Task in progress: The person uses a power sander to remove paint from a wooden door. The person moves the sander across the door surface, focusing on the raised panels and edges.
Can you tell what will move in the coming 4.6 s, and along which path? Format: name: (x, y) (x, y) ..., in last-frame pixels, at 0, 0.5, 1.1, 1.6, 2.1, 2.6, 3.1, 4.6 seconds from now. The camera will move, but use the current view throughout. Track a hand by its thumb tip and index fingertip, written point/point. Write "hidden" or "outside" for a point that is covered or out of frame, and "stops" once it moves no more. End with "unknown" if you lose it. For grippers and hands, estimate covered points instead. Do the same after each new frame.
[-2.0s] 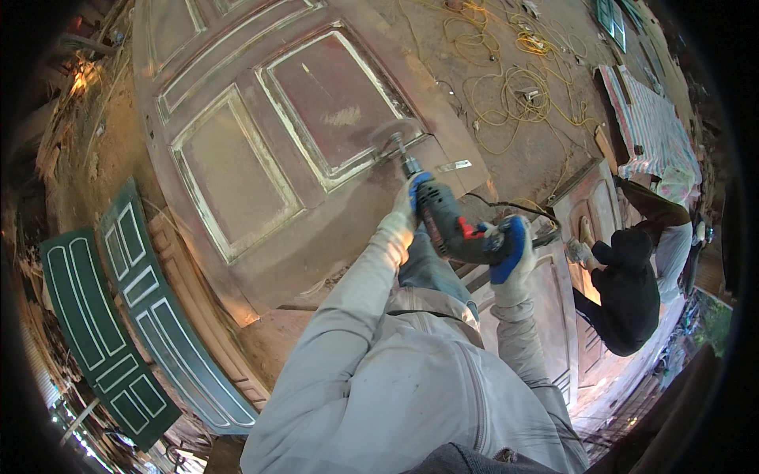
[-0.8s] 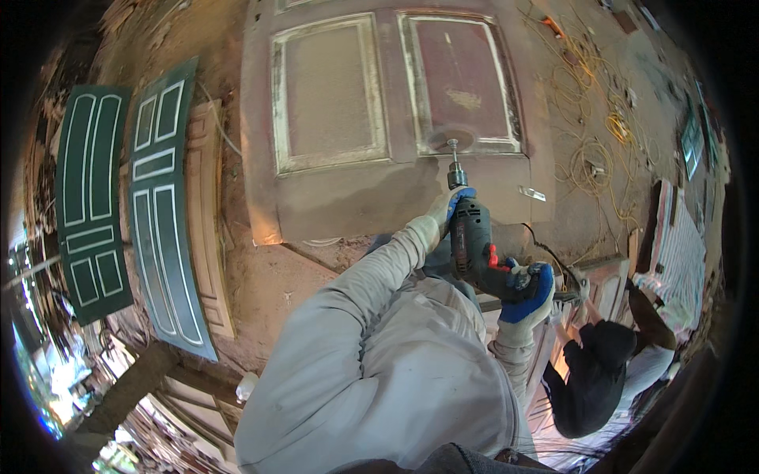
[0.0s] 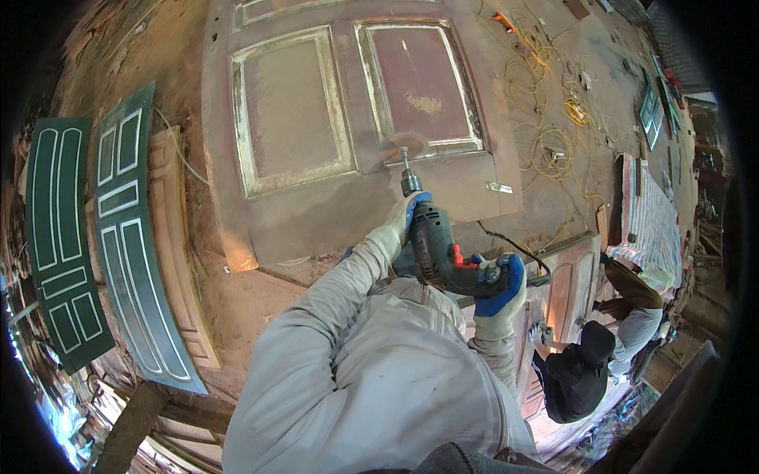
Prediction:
dark power drill with sanding wheel: (432, 237) (418, 236) (458, 231) (460, 239) (462, 237) (445, 239) (451, 234) (541, 133)
left hand: (423, 193)/(423, 200) (415, 190)/(415, 197) (450, 187)/(452, 196) (455, 189)/(456, 198) (461, 188)/(461, 195) (447, 191)/(446, 197) (444, 193)/(443, 198) (505, 120)/(512, 119)
right hand: (518, 261)/(503, 264) (495, 273)/(481, 275) (529, 263)/(518, 266) (528, 264)/(519, 259) (534, 258)/(522, 260) (522, 270)/(510, 273) (535, 258)/(520, 261) (575, 84)/(574, 90)

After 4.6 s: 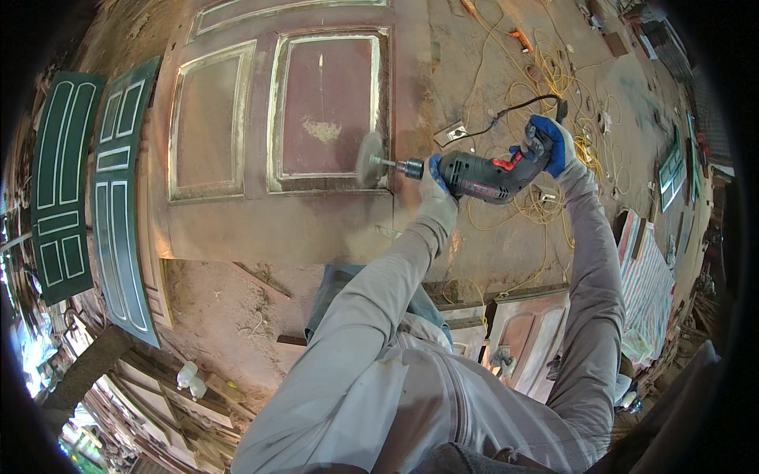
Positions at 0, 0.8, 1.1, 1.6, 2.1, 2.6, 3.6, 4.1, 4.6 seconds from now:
dark power drill with sanding wheel: (472, 177) (447, 241) (425, 264) (341, 193) (353, 153) (348, 136) (355, 80) (343, 159) (305, 152)
left hand: (432, 153)/(443, 153) (419, 199)/(428, 203) (408, 215)/(412, 218) (319, 165)/(327, 166) (327, 140)/(335, 137) (320, 124)/(328, 122) (324, 72)/(333, 72) (319, 140)/(325, 142) (279, 145)/(283, 150)
right hand: (537, 118)/(533, 125) (536, 229)/(524, 239) (510, 275)/(496, 282) (405, 139)/(403, 140) (386, 61)/(385, 65) (381, 44)/(378, 50) (404, 10)/(400, 19) (412, 107)/(409, 113) (339, 78)/(337, 79)

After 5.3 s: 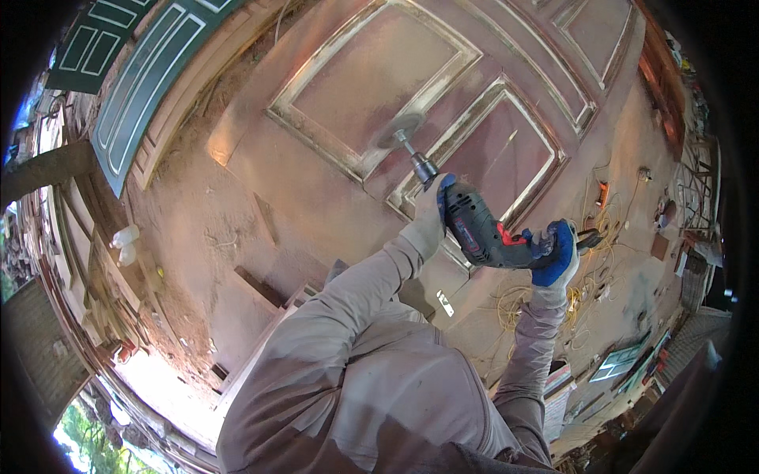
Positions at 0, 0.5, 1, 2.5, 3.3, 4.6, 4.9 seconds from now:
dark power drill with sanding wheel: (471, 224) (458, 234) (469, 229) (535, 134) (538, 136) (530, 145) (518, 152)
left hand: (439, 180)/(444, 184) (419, 193)/(425, 195) (430, 182)/(434, 183) (504, 89)/(508, 96) (506, 88)/(506, 93) (491, 105)/(498, 109) (473, 112)/(484, 118)
right hand: (561, 227)/(553, 235) (539, 224)/(534, 226) (551, 204)/(548, 209) (606, 128)/(601, 132) (608, 131)/(604, 135) (603, 123)/(600, 127) (594, 132)/(587, 132)

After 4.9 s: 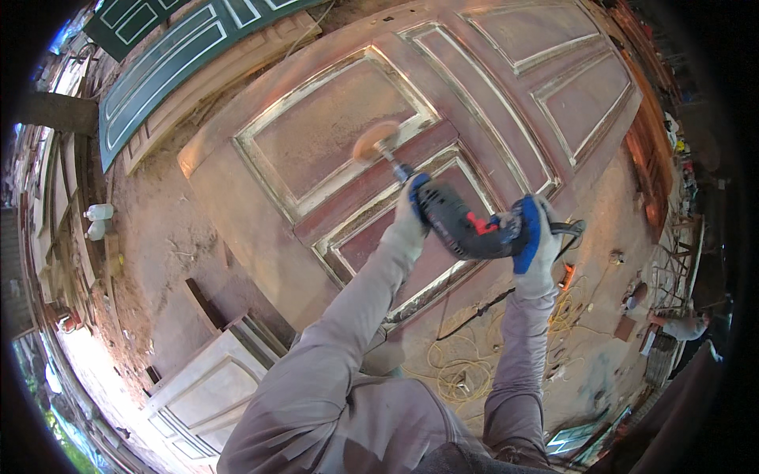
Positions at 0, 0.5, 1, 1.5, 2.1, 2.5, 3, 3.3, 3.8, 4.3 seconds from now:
dark power drill with sanding wheel: (449, 218) (471, 199) (485, 193) (468, 197) (489, 179) (468, 197) (434, 217) (469, 206) (464, 210) (455, 218)
left hand: (416, 174)/(426, 181) (441, 160)/(448, 165) (455, 151)/(465, 157) (437, 160)/(447, 164) (458, 138)/(465, 144) (437, 160)/(447, 165) (403, 184)/(413, 187) (442, 163)/(448, 166) (442, 166)/(446, 172) (427, 177)/(433, 180)
right hand: (533, 201)/(525, 201) (555, 174)/(547, 176) (569, 169)/(559, 176) (551, 164)/(544, 167) (567, 151)/(560, 157) (554, 171)/(545, 176) (529, 187)/(522, 187) (554, 200)/(546, 203) (548, 209)/(540, 215) (541, 215)/(531, 219)

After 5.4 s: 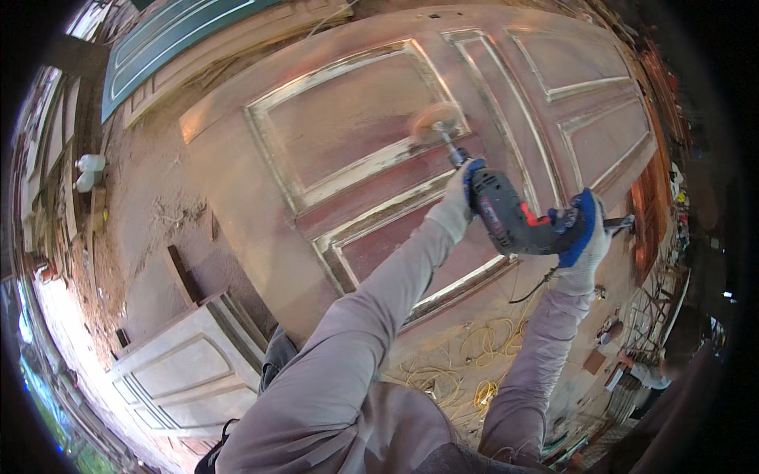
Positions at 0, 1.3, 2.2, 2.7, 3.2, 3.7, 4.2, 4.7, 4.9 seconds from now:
dark power drill with sanding wheel: (499, 211) (382, 284) (429, 262) (415, 273) (462, 243) (382, 279) (381, 284) (388, 278) (426, 258)
left hand: (471, 159)/(481, 167) (357, 228)/(364, 234) (409, 204)/(416, 211) (393, 216)/(401, 221) (444, 187)/(448, 193) (356, 233)/(364, 234) (361, 236)/(365, 237) (374, 230)/(374, 230) (415, 208)/(414, 210)
right hand: (591, 194)/(583, 200) (482, 275)/(476, 278) (524, 270)/(515, 278) (508, 280)/(503, 284) (553, 248)/(543, 257) (473, 291)/(466, 297) (468, 296)/(462, 302) (477, 297)/(467, 305) (501, 290)/(494, 296)

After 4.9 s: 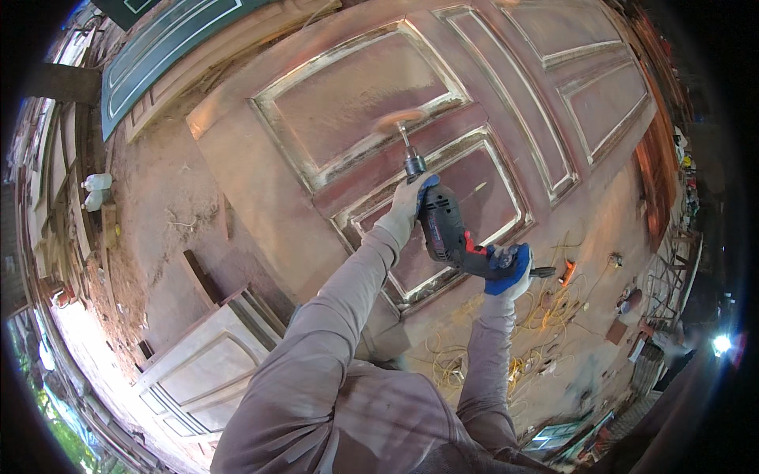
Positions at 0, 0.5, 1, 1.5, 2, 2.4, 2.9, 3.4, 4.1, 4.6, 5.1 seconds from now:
dark power drill with sanding wheel: (444, 225) (426, 238) (463, 212) (455, 217) (464, 212) (477, 208) (504, 183) (405, 247) (433, 239) (403, 252) (487, 197)
left hand: (427, 178)/(426, 181) (404, 189)/(405, 193) (450, 161)/(450, 167) (441, 164)/(441, 169) (448, 160)/(449, 165) (449, 161)/(456, 168) (482, 133)/(489, 141) (378, 200)/(387, 201) (410, 186)/(417, 190) (372, 208)/(379, 210) (466, 147)/(471, 156)
right hand: (521, 249)/(514, 256) (511, 253)/(501, 264) (542, 234)/(535, 242) (538, 236)/(530, 244) (543, 229)/(537, 237) (567, 208)/(559, 216) (591, 172)/(581, 183) (498, 240)/(493, 243) (527, 239)/(521, 249) (499, 240)/(494, 245) (577, 196)/(569, 203)

